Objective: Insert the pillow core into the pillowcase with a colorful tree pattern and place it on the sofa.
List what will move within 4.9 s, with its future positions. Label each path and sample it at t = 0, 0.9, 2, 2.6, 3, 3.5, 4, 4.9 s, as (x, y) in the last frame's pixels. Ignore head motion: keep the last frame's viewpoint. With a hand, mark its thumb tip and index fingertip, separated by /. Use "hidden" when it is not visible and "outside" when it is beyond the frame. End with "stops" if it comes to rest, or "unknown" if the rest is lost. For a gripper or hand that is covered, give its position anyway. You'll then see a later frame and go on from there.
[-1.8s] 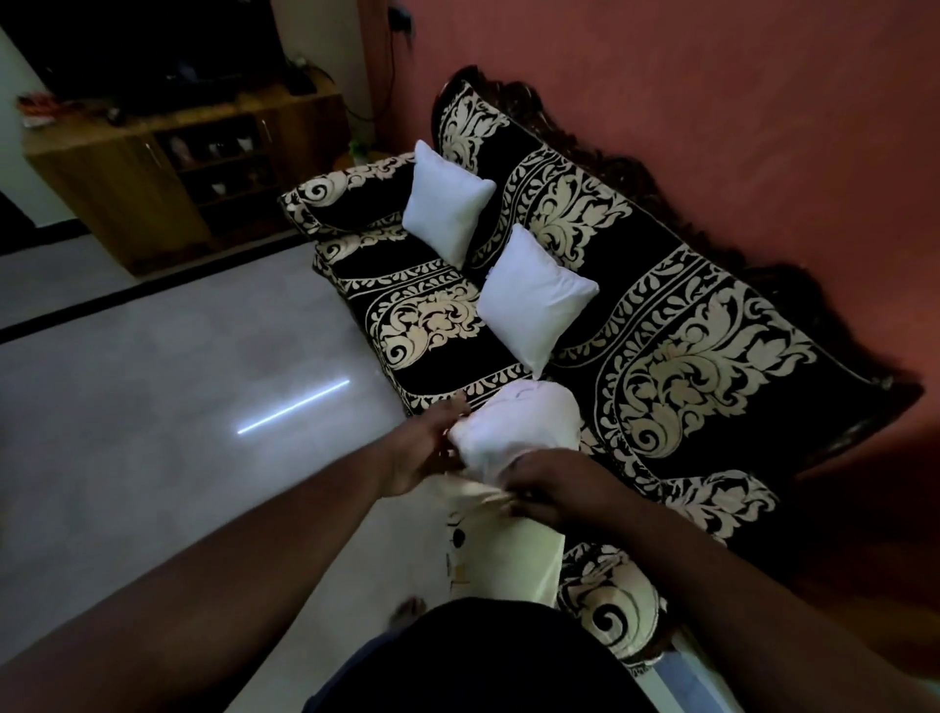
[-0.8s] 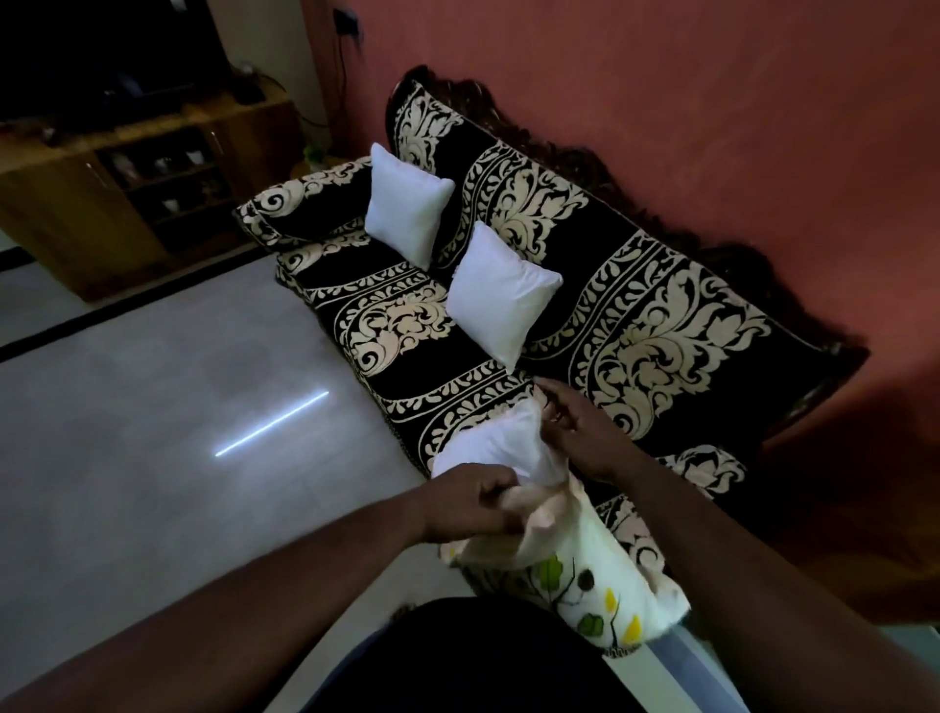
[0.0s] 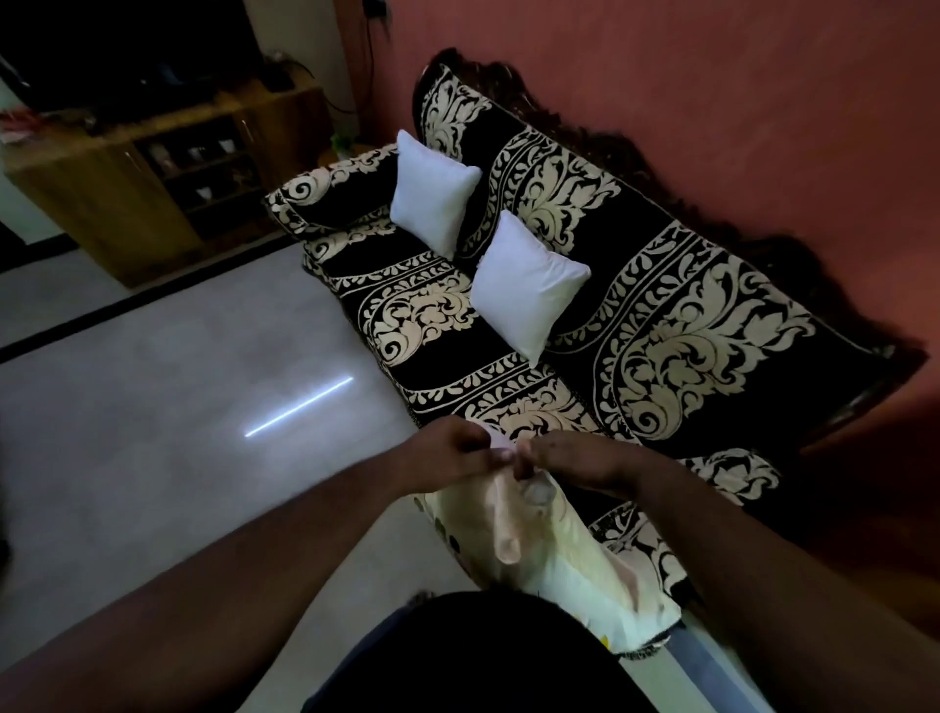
white pillow core: (496, 440) hidden (708, 565) (785, 661) (796, 683) (769, 555) (792, 585) (746, 520)
cream pillowcase with leafy tree print: (546, 551) (570, 533) (683, 599) (719, 614) (711, 612) (744, 590) (764, 620) (757, 618)
left hand: (510, 453)/(461, 462) (608, 453)/(562, 448) (645, 503)/(636, 501) (716, 505)/(705, 507) (729, 511)/(714, 513) (759, 495)/(705, 486) (807, 600)/(780, 591) (858, 660)/(834, 646)
right hand: (515, 447)/(514, 479) (603, 495)/(603, 479) (684, 540)/(676, 511) (728, 576)/(708, 539) (746, 624)/(721, 585) (780, 599)/(779, 572) (796, 635)/(774, 620) (804, 650)/(797, 653)

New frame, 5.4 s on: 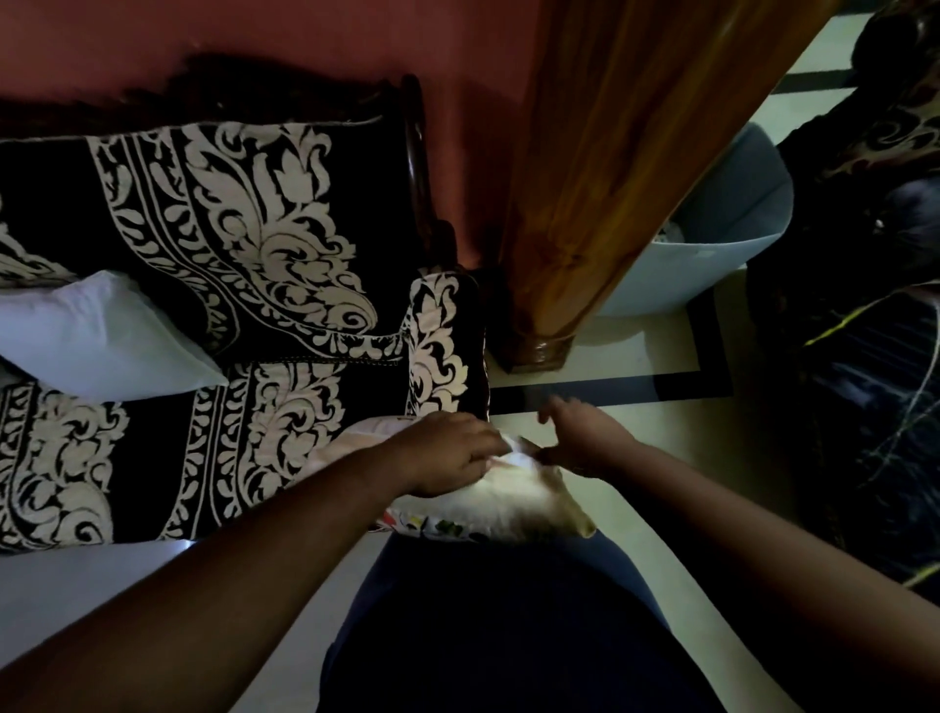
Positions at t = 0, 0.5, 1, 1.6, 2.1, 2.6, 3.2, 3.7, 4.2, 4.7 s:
white pillow core: (511, 459) hidden hidden hidden (408, 439) hidden hidden hidden hidden hidden
cream pillowcase with leafy tree print: (467, 500) (478, 502) (465, 478) (462, 494) (456, 493) (434, 392) (439, 364) (444, 380) (447, 398) (443, 387)
left hand: (491, 463)/(506, 446) (556, 499)/(548, 466) (520, 439)/(511, 410) (444, 474)/(442, 433) (370, 440)/(369, 434) (373, 311)/(342, 301) (433, 307)/(415, 281) (440, 351)/(418, 321) (448, 386)/(425, 355) (444, 363)/(423, 332)
right hand: (531, 455)/(540, 425) (543, 450)/(565, 464) (546, 420)/(556, 424) (421, 410)/(411, 395) (416, 421)/(431, 432) (449, 313)/(461, 287) (433, 308)/(460, 281) (434, 359)/(464, 319) (438, 389)/(466, 350) (437, 366)/(464, 325)

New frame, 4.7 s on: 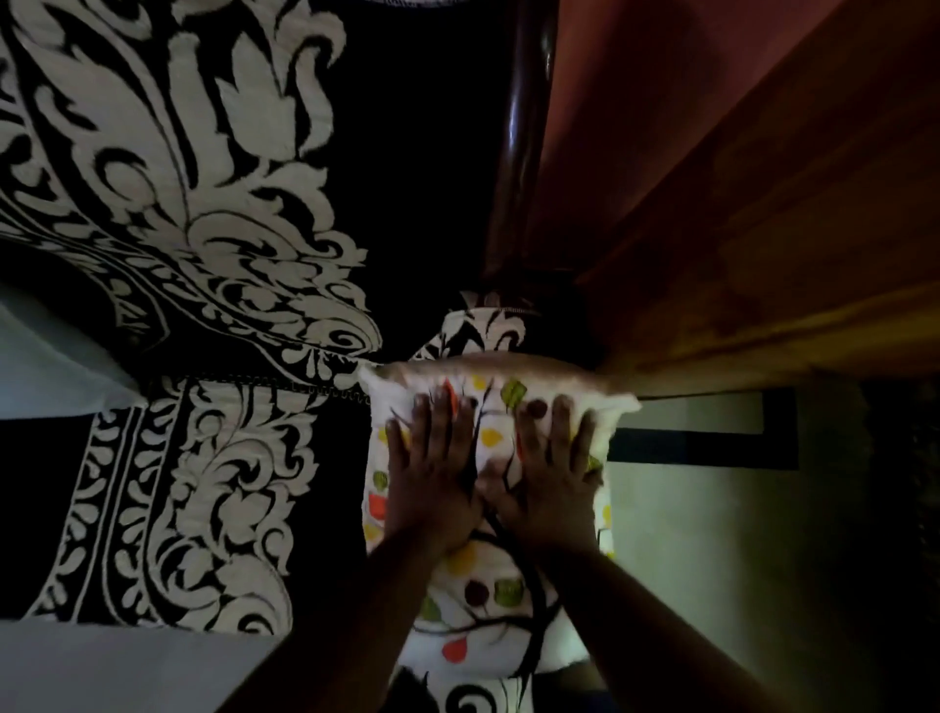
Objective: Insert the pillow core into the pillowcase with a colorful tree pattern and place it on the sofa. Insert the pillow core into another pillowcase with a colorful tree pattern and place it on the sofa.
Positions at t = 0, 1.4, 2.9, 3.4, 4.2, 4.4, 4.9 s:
cream pillowcase with leafy tree print: (489, 515) (489, 511) (281, 357) (278, 354) (270, 357) stops
left hand: (491, 465)/(462, 405) (385, 552)/(350, 527) (167, 325)/(158, 292) (118, 272)/(130, 275) unknown
right hand: (483, 475)/(534, 407) (602, 583)/(619, 574) (321, 343)/(384, 323) (377, 296)/(398, 305) outside unknown

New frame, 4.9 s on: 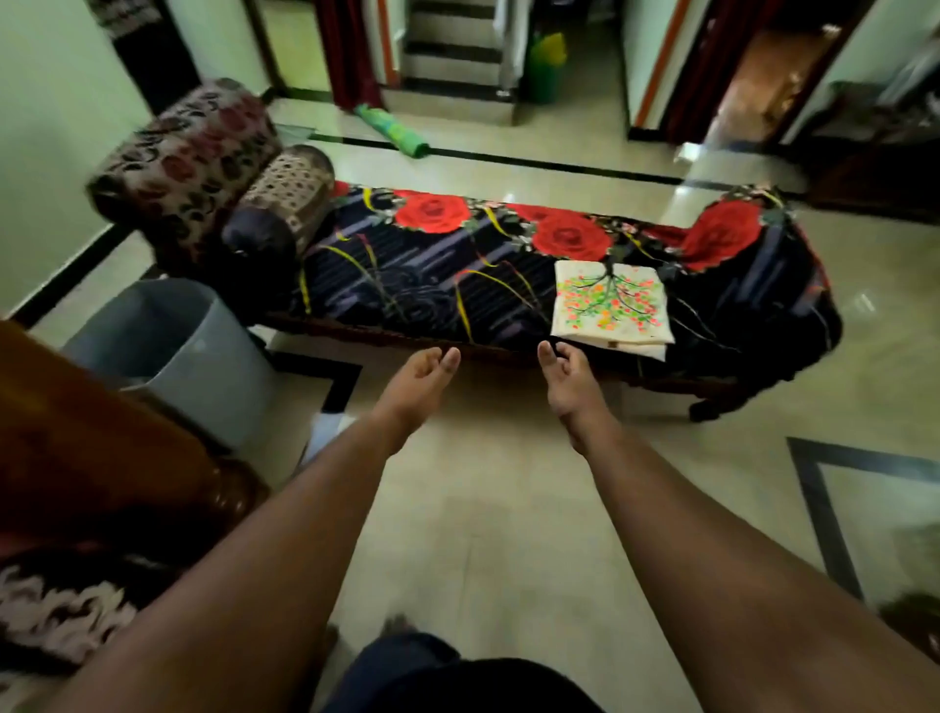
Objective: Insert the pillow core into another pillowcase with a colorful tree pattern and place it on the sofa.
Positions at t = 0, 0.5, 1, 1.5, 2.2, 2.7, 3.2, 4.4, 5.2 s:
cream pillowcase with dotted tree print: (611, 303) (611, 303) (611, 303) (609, 302) (552, 446) outside hidden hidden hidden
left hand: (459, 350)/(445, 356) (583, 278)/(565, 288) (619, 290)/(594, 306) (604, 331)/(587, 340) (535, 432)/(521, 434) outside unknown
right hand: (540, 343)/(555, 344) (633, 289)/(644, 298) (623, 309)/(628, 308) (597, 334)/(594, 333) (552, 422)/(529, 407) outside unknown

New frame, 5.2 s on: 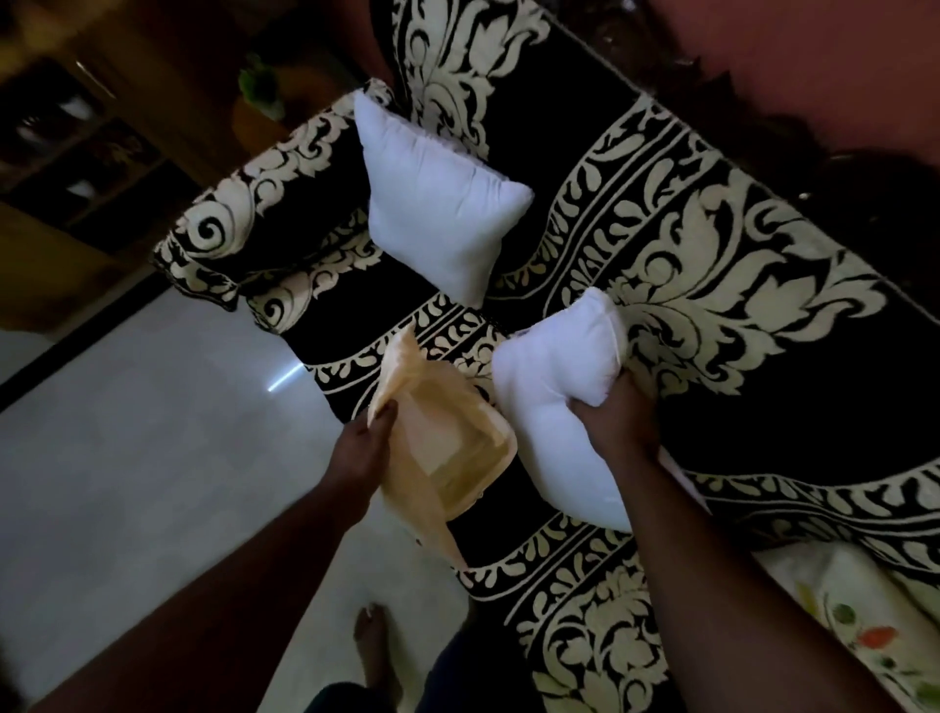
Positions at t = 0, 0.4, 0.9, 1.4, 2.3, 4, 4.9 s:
cream pillowcase with dotted tree print: (438, 441) (303, 480) (92, 606) outside outside outside outside
white pillow core: (573, 412) (506, 436) (287, 616) (176, 650) (146, 700) hidden outside
left hand: (390, 402)/(397, 408) (226, 421)/(253, 419) outside/(62, 469) outside outside outside outside
right hand: (564, 399)/(609, 385) (481, 454)/(581, 421) outside unknown

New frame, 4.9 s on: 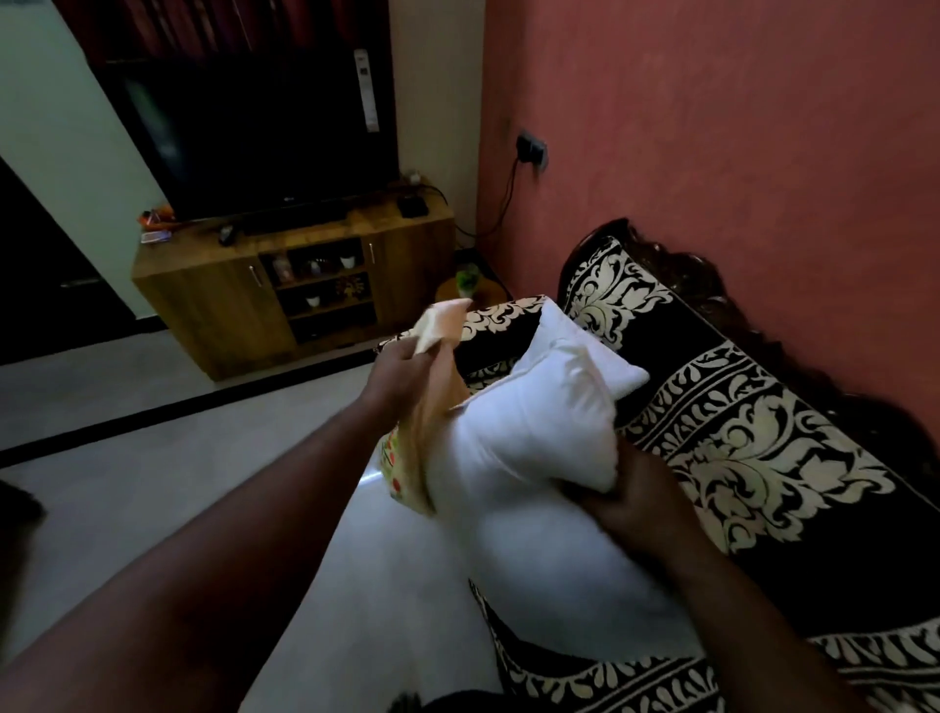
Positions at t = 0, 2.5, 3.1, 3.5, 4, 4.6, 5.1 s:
cream pillowcase with dotted tree print: (423, 404) (552, 376) (573, 336) (497, 336) (556, 335) (503, 343) (547, 359)
white pillow core: (543, 492) (532, 543) (547, 504) (545, 464) (562, 479) (582, 434) (584, 431)
left hand: (442, 348)/(446, 361) (573, 448)/(545, 409) (583, 405)/(558, 401) (536, 344)/(530, 362) (582, 420)/(554, 441) (470, 451)/(474, 446) (484, 450)/(486, 442)
right hand: (558, 483)/(577, 445) (580, 418)/(578, 405) (580, 401)/(571, 374) (497, 509)/(601, 429) (572, 410)/(588, 412) (643, 384)/(660, 366) (673, 376)/(675, 391)

